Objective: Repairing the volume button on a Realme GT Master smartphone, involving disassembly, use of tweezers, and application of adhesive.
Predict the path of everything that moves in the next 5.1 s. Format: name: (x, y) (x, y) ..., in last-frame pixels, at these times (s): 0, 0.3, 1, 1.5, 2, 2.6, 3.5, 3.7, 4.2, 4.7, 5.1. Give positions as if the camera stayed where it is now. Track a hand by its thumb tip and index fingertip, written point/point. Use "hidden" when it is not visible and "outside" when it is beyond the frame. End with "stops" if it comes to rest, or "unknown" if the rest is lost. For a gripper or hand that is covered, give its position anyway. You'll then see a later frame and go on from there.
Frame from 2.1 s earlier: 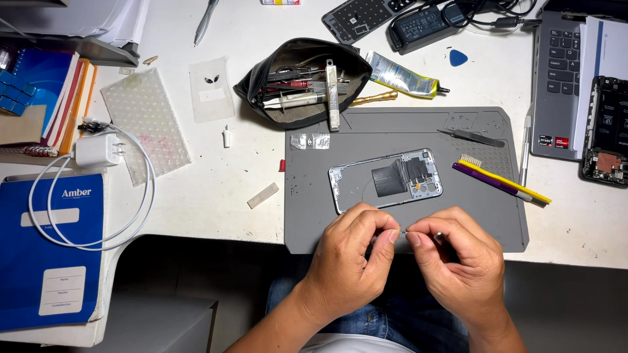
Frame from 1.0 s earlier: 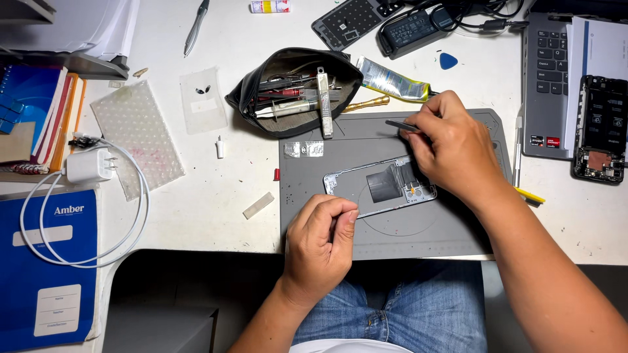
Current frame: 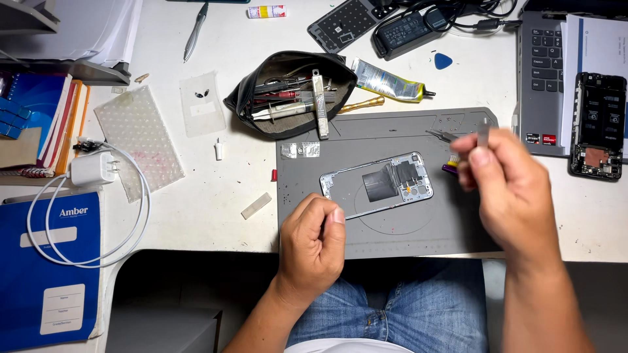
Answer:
silver phone mid-frame: (377, 185) (378, 187) (377, 188) (412, 225) (408, 242) (403, 240) (400, 238) (399, 238) (392, 238) (332, 198) (334, 204)
straight metal tweezers: (482, 142) (509, 191) (494, 186) (521, 186) (461, 199) (457, 205) (455, 202) (453, 202) (478, 189) (513, 186) (503, 190)
tiny dark button strip: hidden hidden hidden hidden hidden hidden hidden hidden (414, 199) (439, 192) (437, 200)
left hand: (335, 212)/(337, 227) (354, 181)/(358, 177) (357, 161)/(364, 165) (393, 200)/(403, 203) (392, 211)/(402, 217) (388, 204)/(400, 213) (385, 202)/(398, 211) (385, 202)/(398, 211) (380, 202)/(390, 211) (311, 181)/(321, 172) (347, 194)/(355, 184)
right hand: (477, 150)/(457, 148) (507, 195)/(485, 178) (461, 180)/(482, 175) (495, 188)/(508, 174) (445, 209)/(451, 196) (442, 214)/(448, 206) (436, 211)/(441, 204) (434, 212)/(440, 204) (454, 193)/(459, 190) (484, 187)/(491, 179) (480, 192)/(485, 182)

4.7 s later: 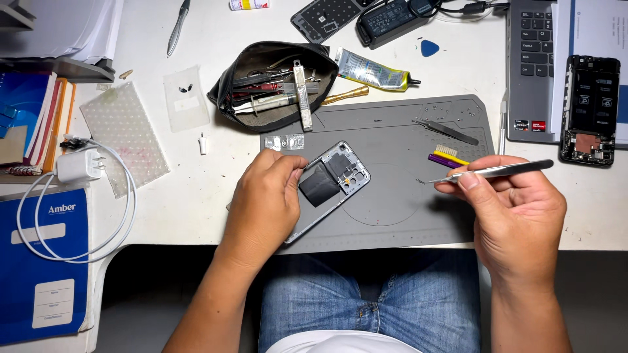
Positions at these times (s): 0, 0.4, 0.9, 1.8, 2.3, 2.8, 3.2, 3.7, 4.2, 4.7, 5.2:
straight metal tweezers: (491, 173) (480, 176) (466, 186) (466, 204) (467, 205) (467, 209) (465, 212) (464, 211) (465, 211) (452, 209) (449, 185)
tiny dark button strip: (421, 181) (420, 189) (414, 207) (426, 210) (424, 209) (421, 211) (419, 211) (419, 212) (420, 212) (413, 212) (402, 206)
left hand: (293, 172)/(304, 164) (326, 185)/(334, 174) (408, 202)/(414, 198) (420, 203)/(423, 210) (416, 212)/(421, 214) (413, 211)/(417, 212) (410, 216)/(414, 211) (410, 217)/(415, 215) (412, 217)/(416, 216) (407, 208)/(411, 215) (396, 201)/(398, 207)
right hand: (465, 174)/(472, 167) (462, 180)/(467, 170) (452, 190)/(455, 182) (437, 209)/(433, 215) (435, 209)/(429, 216) (431, 211)/(428, 211) (427, 216)/(427, 213) (426, 216)/(427, 215) (426, 215)/(427, 215) (420, 216)/(420, 220) (444, 194)/(443, 178)

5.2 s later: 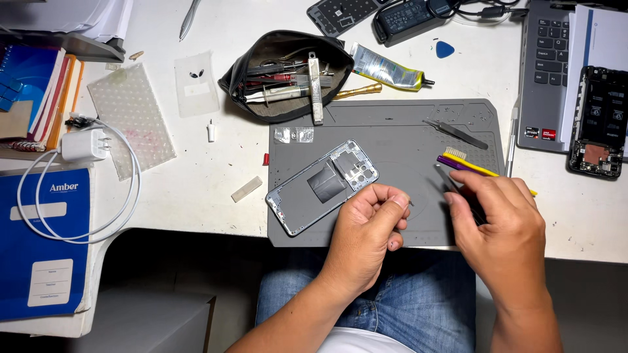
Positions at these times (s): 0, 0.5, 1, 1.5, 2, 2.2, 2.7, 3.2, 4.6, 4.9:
straight metal tweezers: (457, 186) (448, 197) stops
silver craft knife: (512, 139) (512, 139) (512, 139) (517, 127) (528, 134) (493, 155) (444, 228) (450, 242) (485, 231) (462, 241)
tiny dark button strip: (410, 203) hidden hidden hidden hidden hidden hidden (378, 200) stops
left hand: (404, 198)/(406, 204) (408, 224)/(410, 228) (392, 214)/(395, 220) (386, 207)/(387, 213) (368, 196)/(370, 203) (374, 199)/(375, 205) (374, 199)/(375, 200) (365, 215)/(374, 202) stops
right hand: (453, 194)/(453, 178) (540, 169)/(535, 159) (525, 152)/(522, 146) (506, 152)/(512, 149) (523, 159)/(528, 141) (491, 190)/(479, 173) (427, 251)/(429, 234) (427, 239)/(435, 227) (499, 229)/(485, 221) (467, 236)/(455, 224)

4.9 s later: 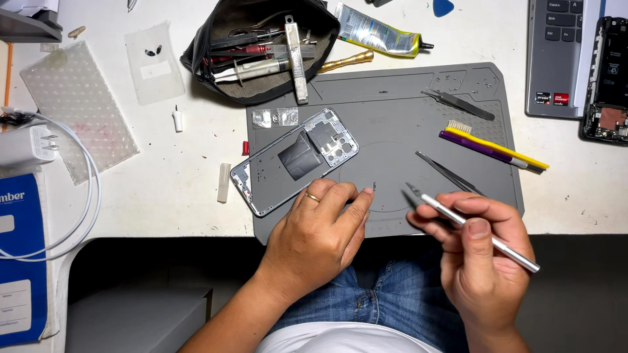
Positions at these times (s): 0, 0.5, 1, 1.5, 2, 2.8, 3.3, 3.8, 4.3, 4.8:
silver craft knife: (474, 228) (508, 225) (532, 216) (502, 244) (498, 252) (483, 253) (484, 254) (527, 249) (530, 283) (537, 291)
left hand: (363, 209)/(368, 191) (362, 209)/(368, 191) (361, 207)/(369, 191) (361, 209)/(368, 191) (364, 203)/(374, 193) (368, 197)/(379, 192) (366, 196)/(377, 191) (421, 225)/(427, 218) (439, 225)/(446, 224) (432, 227)/(438, 233)
right hand: (478, 222)/(463, 208) (517, 220)/(504, 207) (543, 206)/(530, 198) (474, 225)/(483, 224) (467, 233)/(477, 231) (466, 233)/(463, 235) (468, 231)/(462, 235) (492, 235)/(506, 233) (486, 267)/(498, 263) (491, 273)/(506, 271)

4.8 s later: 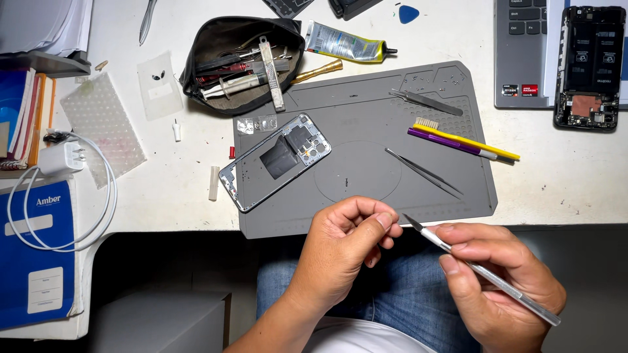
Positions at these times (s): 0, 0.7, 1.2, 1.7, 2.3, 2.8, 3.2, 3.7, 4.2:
silver craft knife: (483, 271) (466, 268) (425, 244) (366, 237) stops
left hand: (391, 215)/(398, 221) (334, 207)/(323, 235) (319, 197)/(310, 211) (312, 204)/(324, 190) (323, 210)/(333, 182) (326, 211)/(336, 181) (328, 210)/(337, 183) stops
right hand: (445, 256)/(455, 254) (432, 259)/(441, 254) (403, 232)/(402, 223) (356, 220)/(350, 215) stops

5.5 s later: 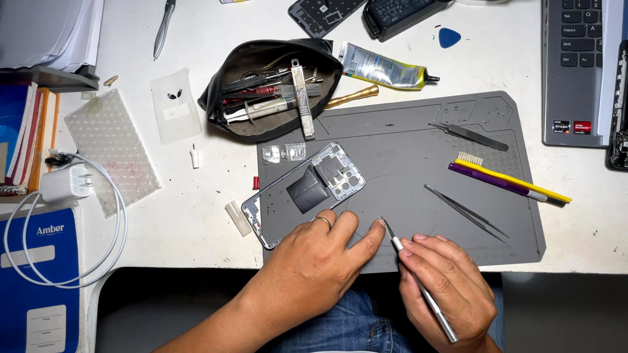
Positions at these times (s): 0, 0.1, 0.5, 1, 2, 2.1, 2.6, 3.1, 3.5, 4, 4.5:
silver craft knife: (419, 280) (419, 280) (420, 280) (420, 281) (424, 279) (424, 280) (423, 280) (429, 281) (444, 283) (458, 285) (468, 277)
tiny dark button strip: (382, 220) (381, 219) (382, 220) (382, 220) (384, 220) (383, 221) (383, 220) (385, 221) (387, 226) (389, 233) (392, 240)
left hand: (363, 252)/(376, 225) (365, 253)/(377, 225) (361, 252)/(377, 225) (364, 251)/(376, 226) (363, 255)/(379, 225) (362, 255)/(378, 226) (365, 254)/(378, 227) (364, 254)/(381, 225) (377, 247)/(375, 237) (367, 244)/(361, 239) (383, 240)/(372, 245)
right hand: (407, 259)/(403, 255) (407, 259)/(402, 255) (407, 257)/(402, 255) (407, 257)/(403, 255) (408, 256)/(405, 253) (408, 256)/(405, 253) (408, 255)/(404, 252) (411, 256)/(412, 251) (420, 260)/(420, 250) (434, 267)/(434, 254) (441, 265)/(439, 247)

